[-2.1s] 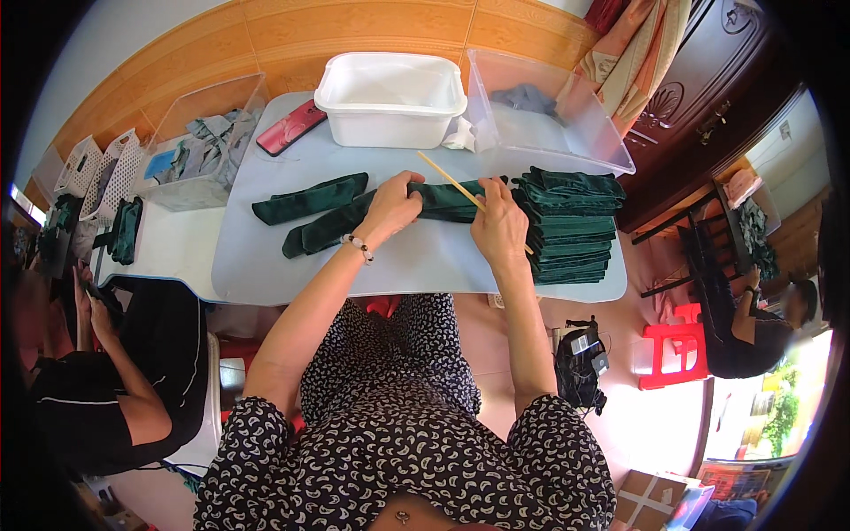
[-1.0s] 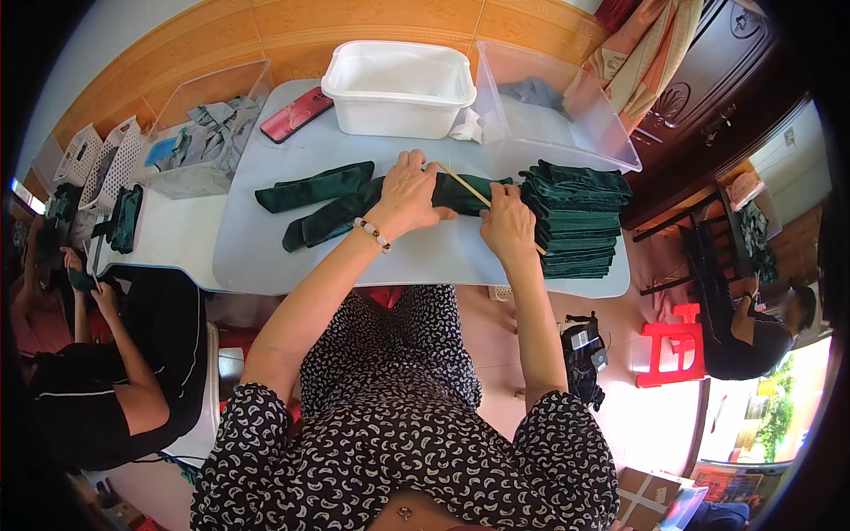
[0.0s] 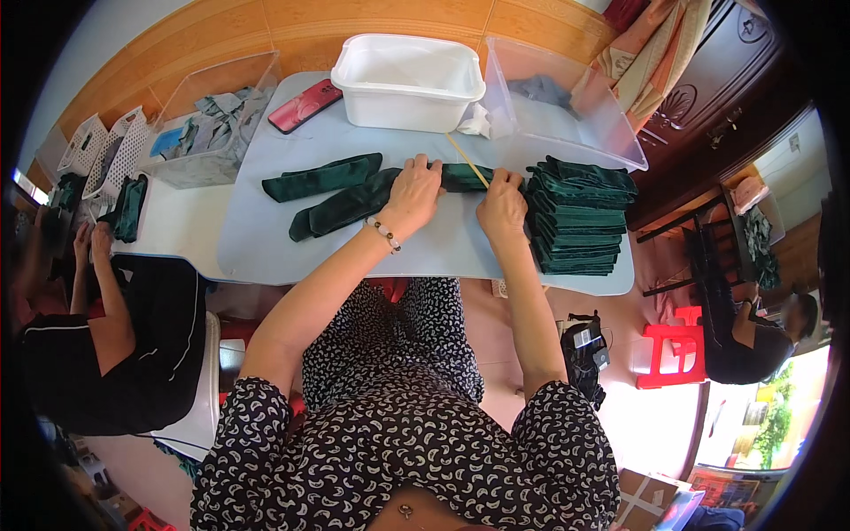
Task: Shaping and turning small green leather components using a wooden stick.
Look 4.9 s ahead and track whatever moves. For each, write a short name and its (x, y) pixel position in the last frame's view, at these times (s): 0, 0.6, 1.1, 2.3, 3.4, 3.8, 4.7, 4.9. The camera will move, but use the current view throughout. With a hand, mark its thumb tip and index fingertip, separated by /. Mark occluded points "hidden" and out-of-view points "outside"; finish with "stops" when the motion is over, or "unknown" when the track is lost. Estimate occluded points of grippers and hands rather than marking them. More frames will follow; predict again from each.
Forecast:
wooden stick: (481, 177) (523, 186) (394, 179) (406, 194) (402, 287) (402, 288) hidden hidden
green velvet strip: (343, 207) (343, 207) (343, 207) (349, 207) (329, 252) (334, 251) (384, 302) (386, 306)
left hand: (438, 191)/(437, 165) (378, 219)/(387, 206) (312, 257)/(302, 234) (337, 225)/(343, 217) (318, 251)/(340, 242) (329, 255)/(348, 247) (381, 296)/(385, 281) (388, 298)/(386, 287)
right hand: (492, 200)/(501, 180) (513, 206)/(517, 207) (400, 196)/(406, 185) (368, 225)/(382, 225) (427, 295)/(425, 292) (430, 297)/(427, 293) (414, 305)/(417, 314) (412, 309)/(413, 319)

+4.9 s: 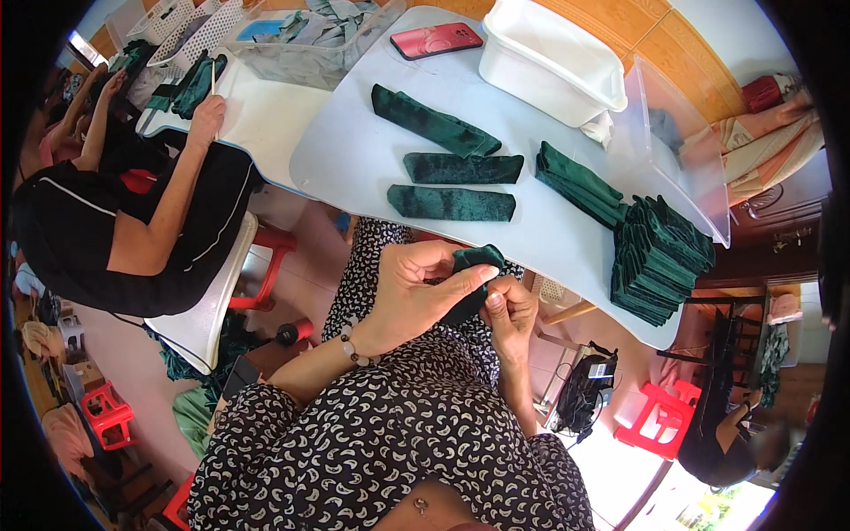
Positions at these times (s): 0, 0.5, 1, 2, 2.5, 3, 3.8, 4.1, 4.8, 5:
green velvet strip: (473, 281) (466, 282) (462, 295) (463, 303) (463, 284) (479, 276) (468, 275) (479, 286) (475, 293) (471, 293)
left hand: (484, 276)/(485, 262) (454, 264)/(458, 250) (458, 272)/(469, 251) (455, 285)/(463, 269) (474, 296)/(476, 240) (458, 281)/(459, 268) (458, 268)/(462, 242) (476, 269)/(483, 252) (475, 277)/(484, 266) (470, 272)/(476, 264)
right hand: (492, 292)/(485, 301) (495, 293)/(486, 303) (488, 302)/(484, 307) (487, 304)/(474, 313) (475, 301)/(469, 306) (482, 298)/(475, 309) (490, 294)/(480, 304) (501, 306)/(490, 314) (497, 315)/(489, 322) (490, 311)/(483, 320)

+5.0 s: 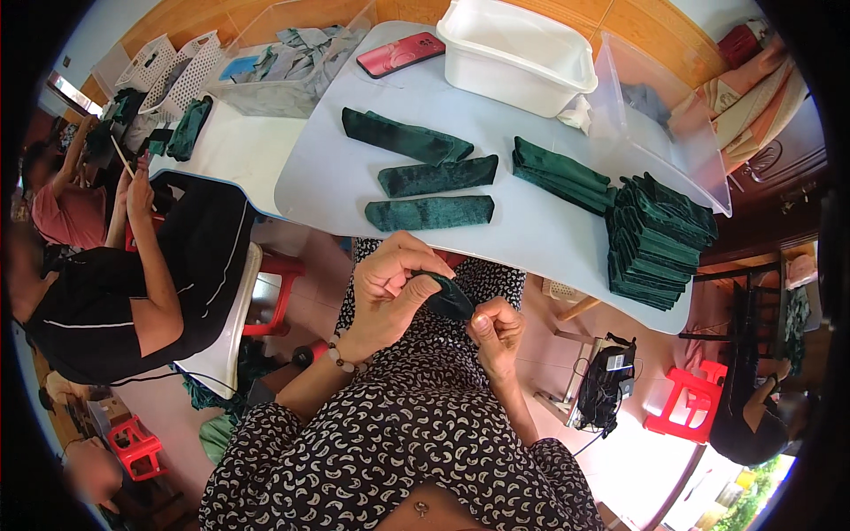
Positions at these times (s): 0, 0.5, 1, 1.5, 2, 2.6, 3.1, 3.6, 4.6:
green velvet strip: (452, 299) (444, 291) (454, 284) (454, 286) (452, 284) (444, 279) (450, 283) (445, 313) (425, 312)
left hand: (439, 279)/(446, 270) (432, 286)/(439, 264) (394, 264)/(405, 254) (438, 291)/(438, 257) (444, 294)/(446, 277) (436, 287)/(433, 271) (445, 288)/(441, 276) (439, 322)/(444, 286) (415, 291)/(423, 273)
right hand: (477, 315)/(473, 324) (473, 308)/(468, 319) (478, 313)/(479, 315) (463, 314)/(471, 316) (461, 314)/(466, 319) (461, 308)/(461, 315) (455, 308)/(454, 318) (469, 314)/(448, 329) (457, 313)/(449, 334)

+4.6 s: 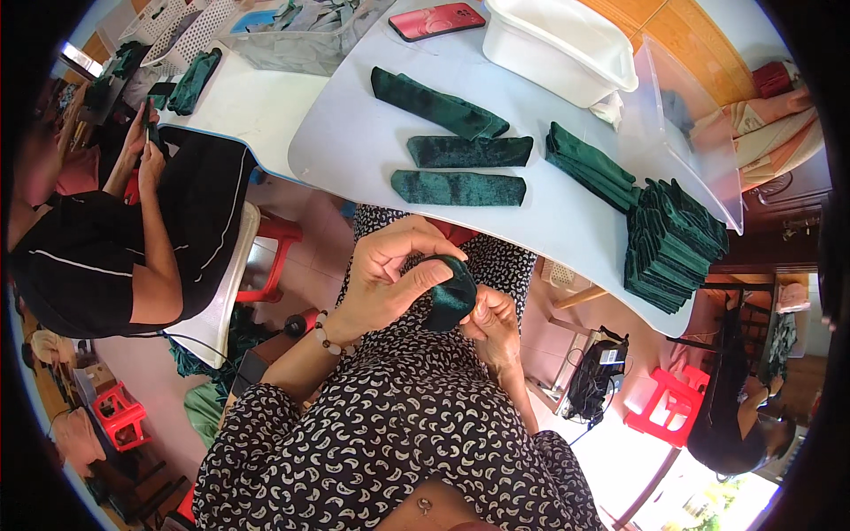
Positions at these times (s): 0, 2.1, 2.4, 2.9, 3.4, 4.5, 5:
wooden stick: hidden hidden hidden hidden hidden (534, 273) (511, 248)
green velvet strip: (452, 295) (447, 305) (444, 302) (442, 293) (445, 301) (450, 257) (463, 293)
left hand: (450, 273)/(460, 255) (445, 285)/(450, 277) (452, 281)/(451, 274) (456, 277)/(461, 254) (448, 291)/(455, 279) (416, 242)/(422, 234) (450, 295)/(459, 270)
right hand: (481, 298)/(469, 318) (478, 303)/(466, 328) (472, 297)/(461, 324) (477, 293)/(458, 319) (474, 298)/(459, 321) (535, 306)/(515, 302) (471, 282)/(468, 273)

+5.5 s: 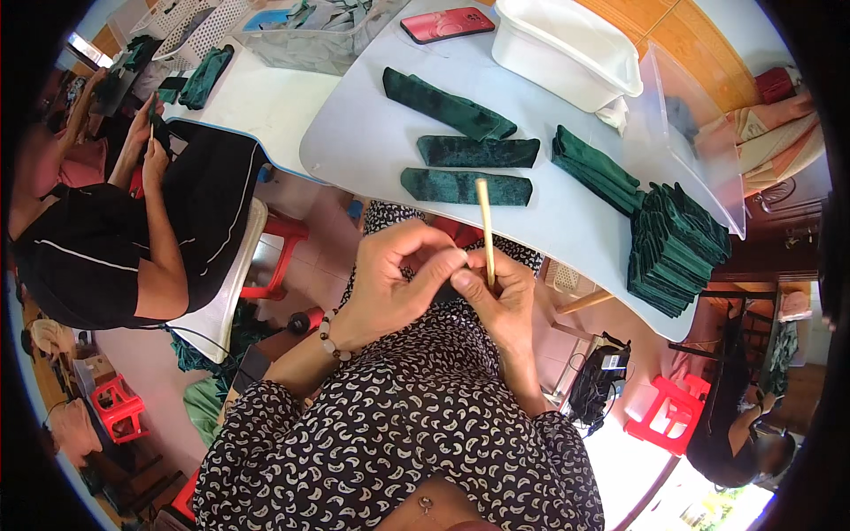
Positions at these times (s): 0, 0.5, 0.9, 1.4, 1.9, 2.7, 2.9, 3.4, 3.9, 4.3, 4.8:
wooden stick: (487, 242) (516, 251) (520, 202) (482, 268) (482, 281) (474, 283) (475, 284) hidden hidden hidden hidden
green velvet strip: (449, 288) (429, 264) (460, 284) (433, 250) (419, 245) (417, 245) (423, 247) (476, 265) (472, 270) stops
left hand: (455, 255)/(450, 250) (377, 210)/(373, 203) (461, 279)/(472, 256) (407, 227)/(451, 219) (423, 247)/(439, 222) (430, 259)/(444, 232) (439, 264)/(453, 237) (460, 263)/(469, 235) (462, 275)/(458, 250) (465, 281)/(467, 261) (463, 286)/(465, 264)
right hand: (454, 274)/(457, 270) (486, 287)/(490, 277) (487, 239)/(475, 231) (453, 312)/(457, 295) (506, 298)/(502, 287) (503, 300)/(501, 295) (502, 300)/(500, 295) (498, 289)/(501, 295) (488, 294)/(488, 293) (489, 292)/(487, 294) (484, 292)/(479, 297)

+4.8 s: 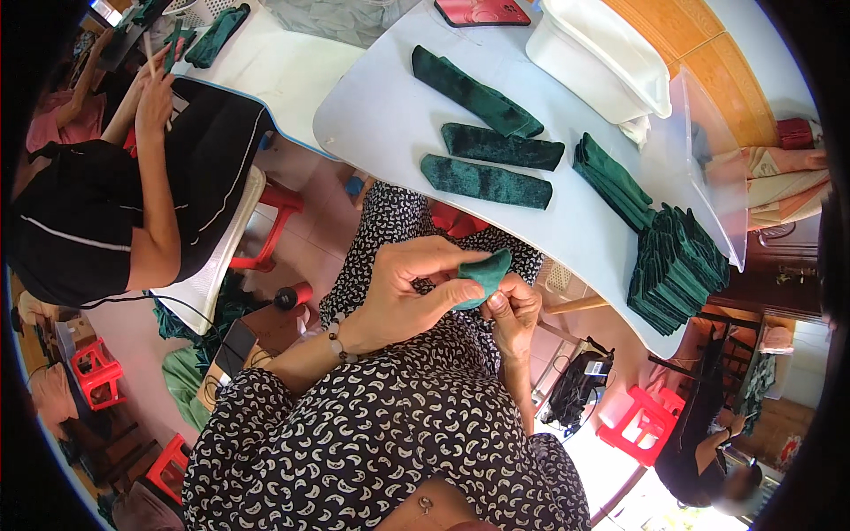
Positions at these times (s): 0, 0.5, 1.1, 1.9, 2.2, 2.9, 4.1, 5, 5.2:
green velvet strip: (485, 276) (486, 268) (478, 280) (467, 284) (468, 264) (486, 266) (481, 287) (474, 271) (472, 276)
left hand: (482, 288)/(485, 265) (469, 273)/(473, 241) (477, 279)/(479, 256) (479, 292)/(483, 275) (475, 282)/(480, 232) (474, 267)/(486, 252) (470, 286)/(487, 274) (462, 262)/(478, 262) (463, 269)/(475, 278)
right hand: (494, 293)/(488, 296) (506, 288)/(498, 290) (496, 293)/(488, 297) (487, 298)/(478, 303) (489, 292)/(493, 291) (480, 294)/(493, 297) (495, 294)/(493, 295) (483, 300)/(489, 297) (481, 304)/(472, 307)

